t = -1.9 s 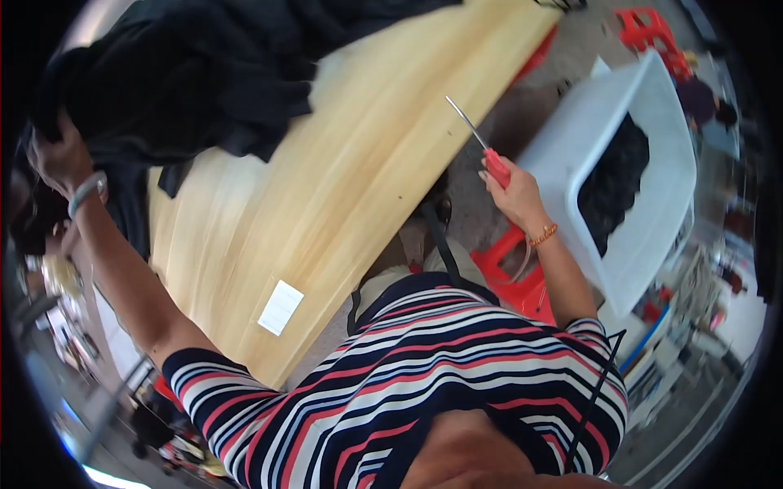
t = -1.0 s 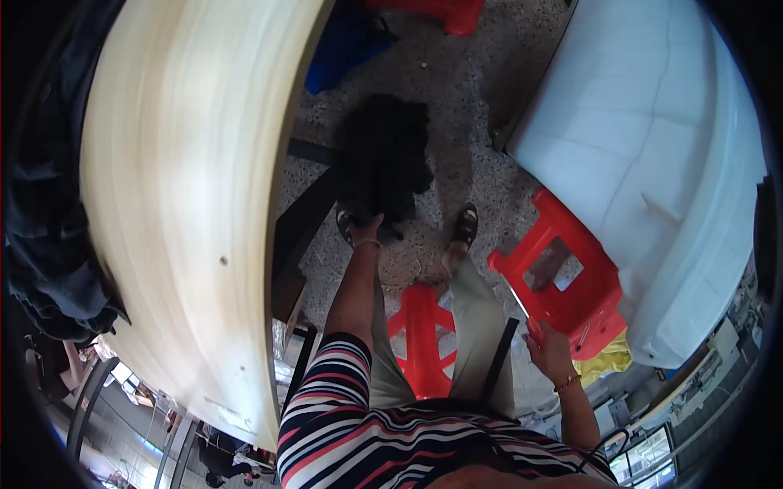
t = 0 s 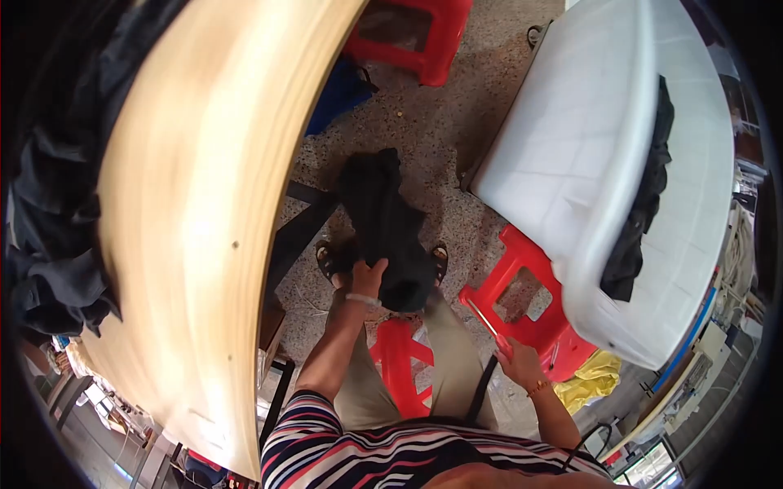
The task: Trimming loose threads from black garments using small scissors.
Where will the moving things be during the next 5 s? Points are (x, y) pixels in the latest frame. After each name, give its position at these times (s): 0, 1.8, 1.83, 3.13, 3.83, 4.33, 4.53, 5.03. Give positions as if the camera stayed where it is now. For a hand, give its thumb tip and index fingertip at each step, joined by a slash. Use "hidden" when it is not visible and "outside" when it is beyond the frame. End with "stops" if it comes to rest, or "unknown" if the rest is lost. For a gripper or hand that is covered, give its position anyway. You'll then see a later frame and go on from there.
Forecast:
red air blow gun with metal nozzle: (503, 345) (267, 281) (267, 273) (412, 193) (405, 144) (405, 140) (401, 136) (388, 117)
black buttoned cardigan: (387, 230) (179, 301) (183, 298) (196, 315) (298, 288) (307, 276) (307, 270) (314, 263)
left hand: (382, 258)/(374, 257) (126, 186)/(134, 142) (126, 188)/(134, 142) (143, 173)/(124, 147) (139, 154)/(133, 104) (176, 120)/(169, 88) (182, 114)/(175, 84) (196, 88)/(183, 66)
right hand: (498, 355)/(505, 343) (274, 310)/(291, 224) (269, 300)/(288, 217) (404, 197)/(415, 205) (404, 149)/(409, 155) (406, 149)/(410, 152) (405, 146)/(408, 148) (392, 121)/(396, 123)

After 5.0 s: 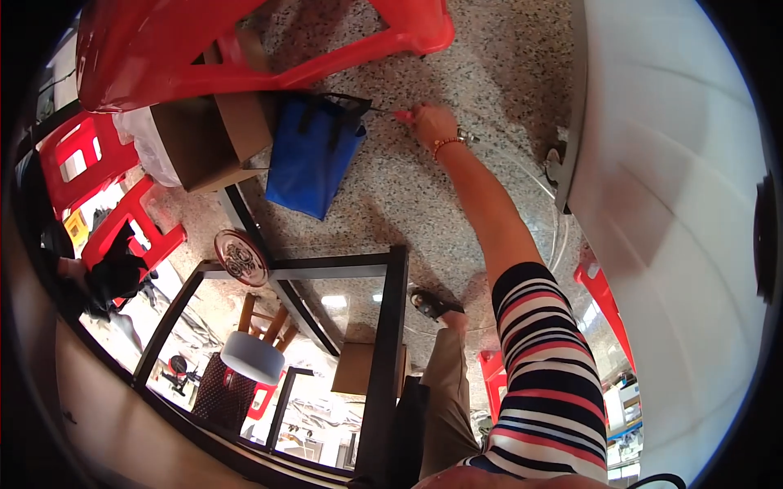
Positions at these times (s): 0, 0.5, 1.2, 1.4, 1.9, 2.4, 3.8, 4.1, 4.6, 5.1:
red air blow gun with metal nozzle: (403, 116) (403, 115) (404, 149) (401, 150) (412, 209) (481, 358) outside outside outside outside
black buttoned cardigan: (410, 428) (407, 426) (407, 428) (407, 428) (409, 427) (331, 471) (306, 482) stops
small gold button: hidden hidden (415, 121) (414, 125) (415, 176) hidden outside outside outside hidden
left hand: (188, 440)/(150, 403) (179, 428)/(149, 394) (183, 415)/(160, 389) (185, 415)/(164, 390) (192, 446)/(171, 422) (212, 452)/(177, 439) outside outside outside/(294, 488) (321, 458)/(318, 454)
right hand: (411, 120)/(418, 117) (408, 118)/(416, 108) (411, 124)/(419, 119) (413, 127)/(418, 124) (417, 179)/(416, 175) (471, 331)/(472, 322) outside outside outside outside

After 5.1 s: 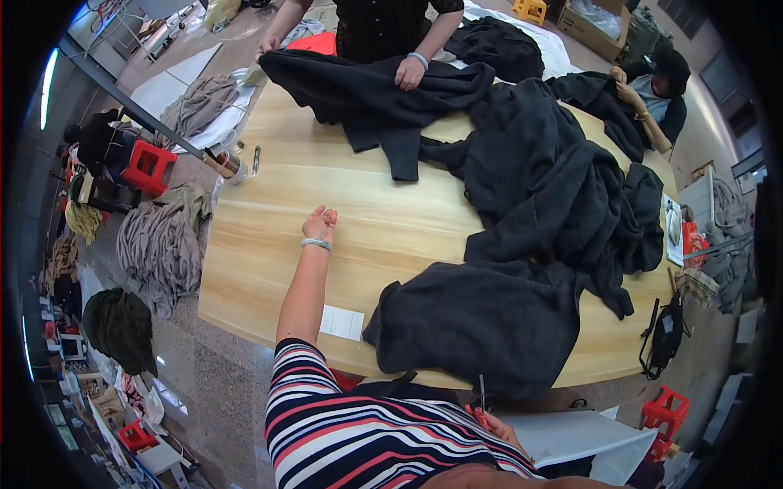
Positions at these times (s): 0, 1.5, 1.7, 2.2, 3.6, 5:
red air blow gun with metal nozzle: (482, 417) (514, 418) (530, 420) (541, 387) (541, 389) (482, 453)
left hand: (327, 214)/(323, 205) (531, 367)/(534, 353) (562, 342)/(553, 322) (564, 290)/(552, 287) (532, 345)/(548, 317) (486, 295)/(515, 288)
right hand: (482, 431)/(477, 410) (517, 426)/(508, 422) (531, 426)/(515, 425) (532, 389)/(532, 390) (532, 401)/(541, 399) (474, 459)/(483, 455)

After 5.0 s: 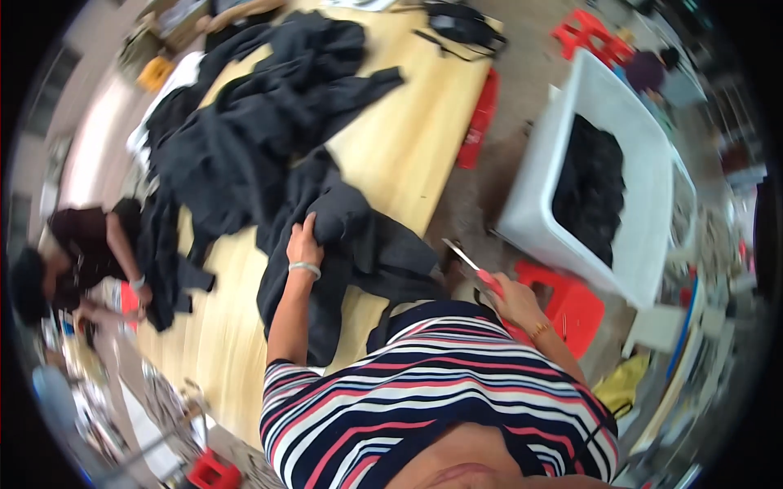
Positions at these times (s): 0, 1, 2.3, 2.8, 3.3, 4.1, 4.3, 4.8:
red air blow gun with metal nozzle: (488, 281) (578, 275) (578, 288) hidden hidden hidden hidden (587, 246)
bundle of black garments: (590, 189) (590, 189) (590, 189) (584, 193) (590, 187) (639, 136) (623, 114) (505, 161)
left hand: (313, 243)/(311, 213) (272, 185)/(263, 161) (536, 164)/(509, 153) (543, 177)/(534, 183) (571, 194)/(563, 194) (672, 178)/(668, 163) (646, 175)/(649, 142) (368, 163)/(397, 139)
right hand: (491, 292)/(493, 279) (573, 281)/(571, 296) (595, 274)/(600, 275) (586, 221)/(579, 231) (579, 215)/(572, 224) (639, 183)/(626, 177) (656, 156)/(642, 148) (455, 115)/(462, 113)

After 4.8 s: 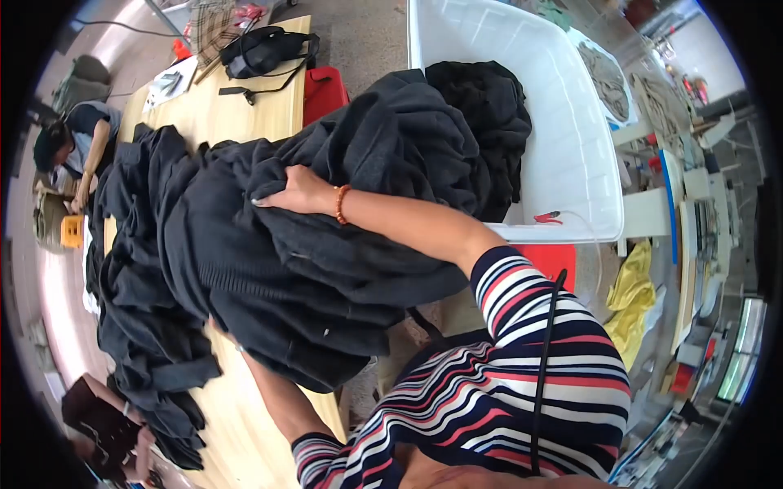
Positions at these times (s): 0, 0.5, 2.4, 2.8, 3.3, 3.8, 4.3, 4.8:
bundle of black garments: (324, 232) (320, 228) (312, 226) (309, 230) (306, 234) (303, 234) (307, 238) (304, 232)
large white plastic bin: (514, 128) (514, 128) (504, 111) (491, 125) (468, 119) (449, 101) (470, 124) (463, 141)
left hand: (211, 306)/(224, 260) (191, 311)/(207, 296) (271, 285)/(216, 276) (267, 287)/(216, 276) (272, 287)/(218, 277) (278, 289)/(220, 278) (267, 281)/(218, 267) (262, 280)/(220, 263)
right hand: (257, 200)/(277, 178) (220, 169)/(225, 158) (404, 128)/(420, 111) (394, 159)/(410, 135) (375, 166)/(389, 139) (365, 158)/(377, 132) (445, 220)/(448, 209) (504, 221)/(497, 225)

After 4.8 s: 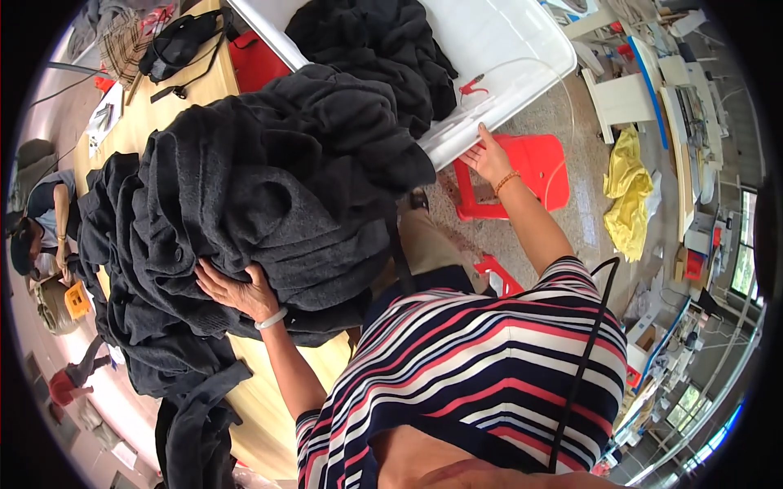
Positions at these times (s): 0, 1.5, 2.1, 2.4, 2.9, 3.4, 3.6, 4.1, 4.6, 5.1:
red air blow gun with metal nozzle: (472, 87) (472, 107) (403, 81) (376, 38) (451, 11) (147, 206) (162, 223) (126, 110) (289, 89) (318, 50)
bundle of black garments: (275, 196) (258, 215) (251, 211) (251, 211) (251, 211) (260, 215) (257, 220) (244, 219) (266, 210) (278, 207)
large white plastic bin: (410, 55) (399, 34) stops
left hand: (246, 260)/(201, 261) (251, 285)/(217, 283) (432, 61)/(444, 80) (482, 80)/(495, 80) (373, 236)/(353, 216) (212, 269)/(196, 265) (232, 289)/(216, 287) (342, 239)/(315, 224) (195, 291)/(170, 282) (208, 299)/(189, 287)
right hand: (477, 125)/(471, 131) (513, 101)/(519, 92) (604, 120)/(590, 117) (581, 157)/(560, 133) (434, 99)/(413, 86) (182, 229)/(162, 203) (187, 236)/(177, 215) (143, 166)/(128, 159) (295, 146)/(296, 96) (331, 58)/(337, 47)

